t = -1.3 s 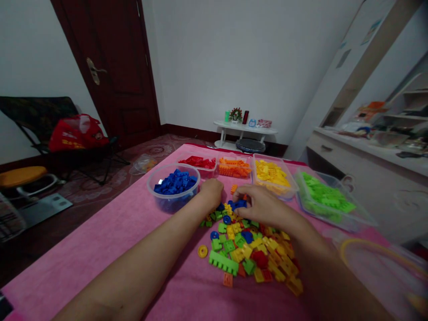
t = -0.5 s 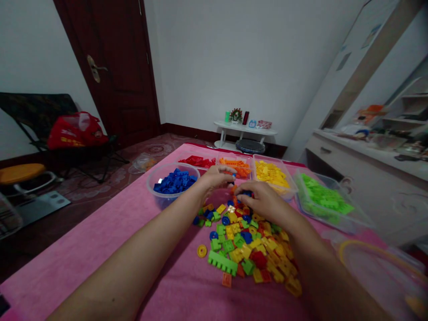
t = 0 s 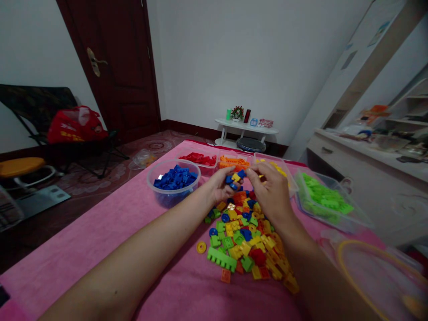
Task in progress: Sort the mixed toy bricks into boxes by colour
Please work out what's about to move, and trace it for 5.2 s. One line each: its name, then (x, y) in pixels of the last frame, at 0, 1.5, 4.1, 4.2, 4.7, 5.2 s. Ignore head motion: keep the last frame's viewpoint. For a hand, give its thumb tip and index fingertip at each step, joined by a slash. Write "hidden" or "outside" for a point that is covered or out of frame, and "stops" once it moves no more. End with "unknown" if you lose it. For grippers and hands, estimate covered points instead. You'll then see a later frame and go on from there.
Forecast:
handful of blue bricks: (234, 180) (239, 178) (250, 178) (253, 177) (258, 177) (222, 181)
small yellow brick: (236, 177) (241, 179) hidden hidden (184, 183) (184, 183)
left hand: (235, 168)/(239, 174) (243, 161)/(245, 170) (214, 195)/(219, 192) (216, 193)/(221, 190) (243, 194)/(246, 193) (227, 169)/(232, 173)
right hand: (249, 171)/(245, 174) (251, 171)/(247, 167) (254, 173)/(252, 176) (257, 173)/(256, 174) (267, 165)/(262, 167) (274, 154)/(247, 165)

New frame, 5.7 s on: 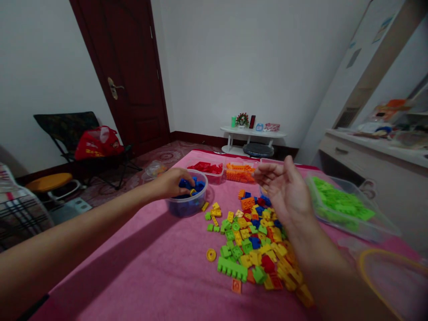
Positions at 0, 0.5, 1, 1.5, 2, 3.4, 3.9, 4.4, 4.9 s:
small yellow brick: (193, 192) (194, 182) (218, 192) hidden hidden hidden hidden hidden hidden
handful of yellow bricks: hidden hidden hidden hidden (266, 173) (266, 187) (287, 179) hidden hidden
left hand: (190, 192)/(193, 188) (194, 185)/(194, 182) (228, 189)/(232, 195) (218, 211)/(217, 206) (251, 189)/(242, 186) (269, 185)/(276, 182) (260, 191)/(267, 191) (235, 233)/(242, 224) (233, 221)/(238, 215)
right hand: (290, 155)/(265, 168) (287, 156)/(267, 171) (240, 214)/(229, 211) (240, 220)/(231, 217) (263, 180)/(268, 177) unknown

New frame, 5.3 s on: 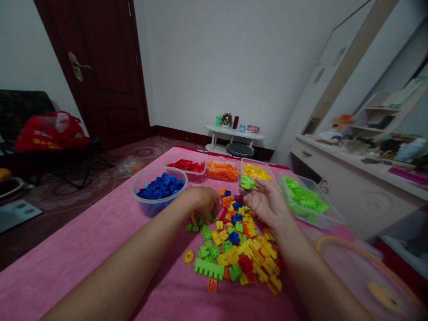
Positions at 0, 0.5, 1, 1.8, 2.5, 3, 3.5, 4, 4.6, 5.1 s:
handful of green bricks: (248, 183) (238, 192) (242, 198) hidden hidden hidden hidden hidden hidden hidden
handful of green bricks: hidden hidden hidden hidden hidden hidden hidden (243, 185) (243, 204) (225, 215)
left hand: (207, 223)/(215, 217) (228, 180)/(225, 175) (241, 193)/(242, 186) (243, 189)/(243, 186) unknown
right hand: (254, 181)/(249, 178) (247, 180)/(234, 183) (246, 179)/(233, 182) unknown

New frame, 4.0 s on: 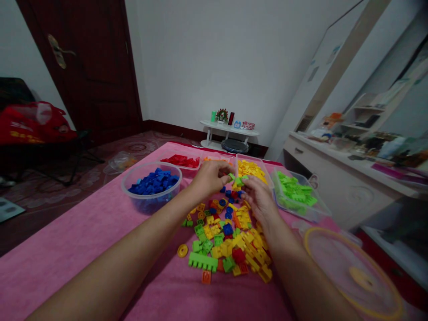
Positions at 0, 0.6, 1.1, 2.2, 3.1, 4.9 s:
handful of green bricks: (237, 180) (237, 199) (219, 210) (214, 203) hidden hidden
left hand: (228, 179)/(235, 175) (230, 175)/(239, 173) (220, 161)/(227, 159) (222, 166)/(229, 164) (224, 167)/(229, 166) (225, 169)/(229, 168)
right hand: (242, 182)/(243, 180) (227, 189)/(228, 187) (215, 217)/(208, 216) (212, 205)/(208, 206) (300, 170)/(298, 179) (322, 207)/(319, 208)

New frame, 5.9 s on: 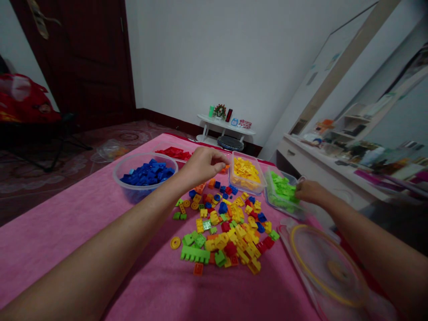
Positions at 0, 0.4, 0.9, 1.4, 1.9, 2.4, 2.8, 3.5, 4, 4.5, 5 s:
long green brick: (195, 254) (195, 254) (192, 241) (208, 217) stops
handful of yellow bricks: hidden hidden hidden hidden hidden (232, 200) (216, 209) (236, 189) (237, 187) (253, 167) hidden
small orange brick: (199, 268) (199, 268) (195, 263) (199, 256) stops
left hand: (221, 166)/(228, 164) (219, 163)/(226, 163) (217, 164)/(224, 163) (218, 177)/(223, 176) (211, 198)/(217, 193) (210, 208)/(216, 198) (213, 203)/(218, 200) (220, 182)/(218, 179) (232, 184)/(235, 171) (205, 191)/(207, 180) (205, 187)/(206, 182)
right hand: (299, 191)/(301, 196) (255, 175)/(249, 177) (192, 254)/(194, 228) (229, 184)/(225, 192) (235, 197)/(226, 187) (220, 203)/(220, 202) (215, 214)/(219, 212) (244, 177)/(235, 178) (245, 175)/(235, 177) (261, 148)/(251, 152) (216, 187)/(211, 184)

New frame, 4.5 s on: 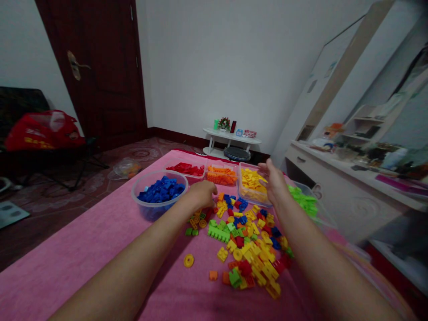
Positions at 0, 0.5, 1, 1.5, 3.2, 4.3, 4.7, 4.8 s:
handful of orange bricks: hidden hidden (221, 182) (233, 193) hidden hidden hidden hidden
left hand: (215, 205)/(217, 193) (215, 201)/(216, 196) (224, 171)/(222, 178) (226, 180)/(232, 185) (294, 254)/(296, 251) (255, 218)/(256, 217) (261, 239)/(258, 232) (289, 313)/(290, 285)
right hand: (267, 160)/(258, 164) (226, 201)/(220, 198) (216, 210)/(216, 207) (232, 188)/(234, 184) (292, 161)/(287, 163) (281, 165)/(274, 166) (272, 166)/(266, 168) (274, 166)/(267, 167)

